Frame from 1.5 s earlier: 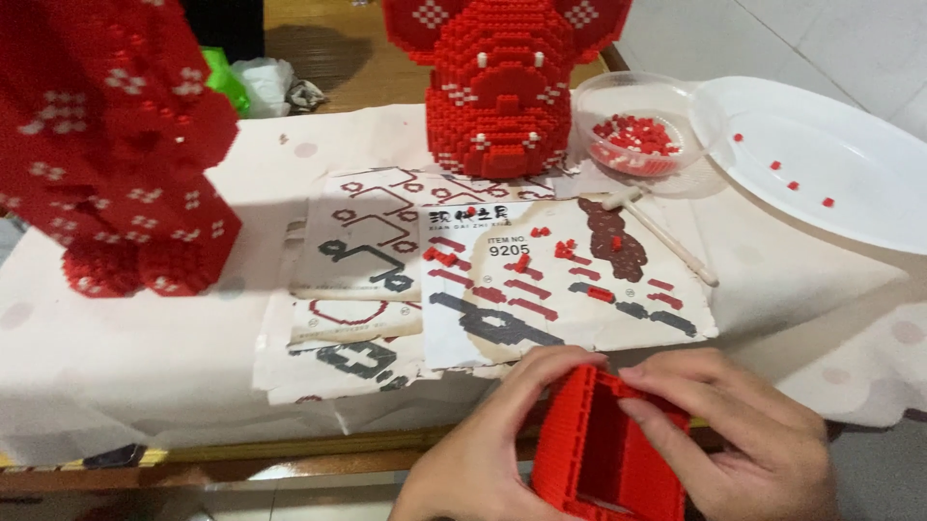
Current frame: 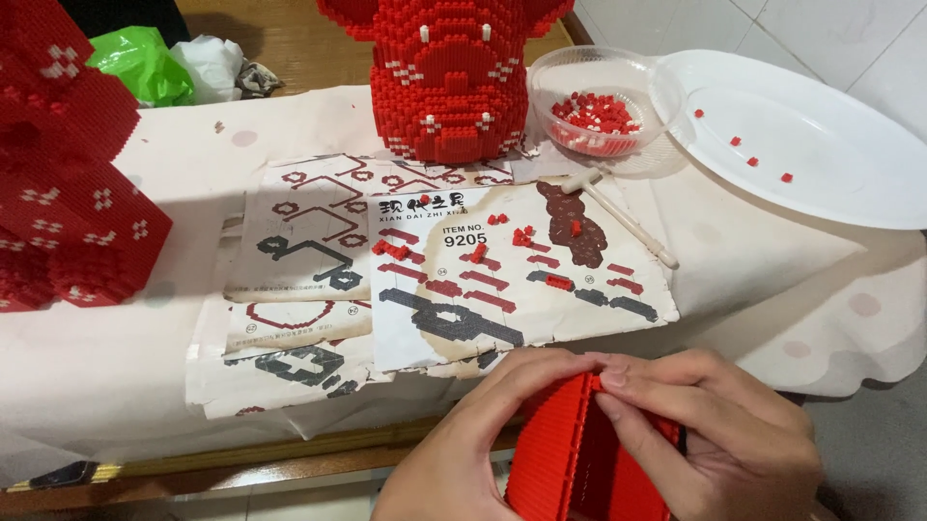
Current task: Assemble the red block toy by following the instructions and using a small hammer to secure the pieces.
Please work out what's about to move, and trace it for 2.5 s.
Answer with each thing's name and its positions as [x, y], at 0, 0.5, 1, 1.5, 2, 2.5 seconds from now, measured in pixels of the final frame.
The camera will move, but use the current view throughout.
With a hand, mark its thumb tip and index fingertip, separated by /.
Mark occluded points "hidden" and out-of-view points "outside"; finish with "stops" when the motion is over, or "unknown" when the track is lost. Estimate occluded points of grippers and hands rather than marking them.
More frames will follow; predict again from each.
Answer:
hollow red block box assembly: [594, 452] [593, 453] [593, 453] [588, 454] [507, 431] [508, 411]
small long red brick: [558, 282] [558, 282] [558, 282] [558, 282] [558, 282] [590, 306]
left hand: outside/[594, 361] outside/[593, 364] outside/[595, 368] outside/[589, 370] outside/[479, 328] [532, 491]/[459, 313]
right hand: [603, 390]/[609, 383] [602, 392]/[608, 386] [607, 397]/[609, 389] [600, 413]/[590, 389] [592, 296]/[588, 272] [596, 318]/[591, 304]

